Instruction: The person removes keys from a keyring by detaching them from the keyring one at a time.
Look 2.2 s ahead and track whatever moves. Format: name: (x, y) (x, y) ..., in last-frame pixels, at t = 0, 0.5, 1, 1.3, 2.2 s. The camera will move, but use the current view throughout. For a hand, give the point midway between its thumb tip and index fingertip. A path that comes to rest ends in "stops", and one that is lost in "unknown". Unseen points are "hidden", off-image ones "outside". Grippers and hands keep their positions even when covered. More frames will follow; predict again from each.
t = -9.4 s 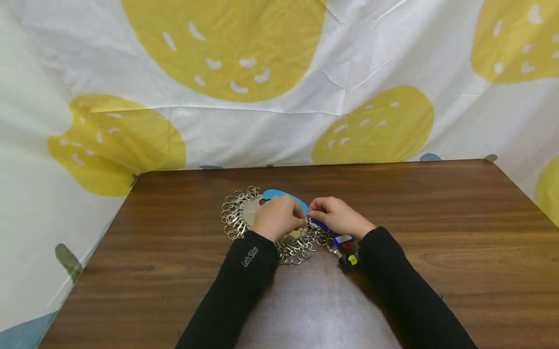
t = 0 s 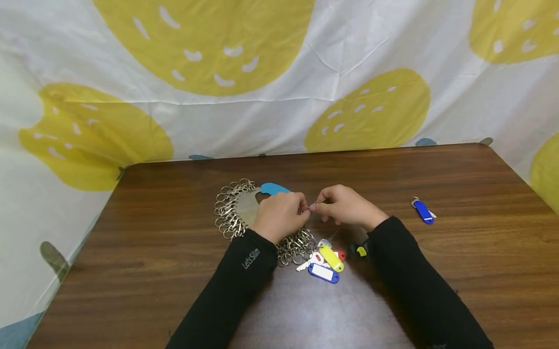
left hand: (301, 210) (302, 211) (303, 205) (298, 206) (286, 209)

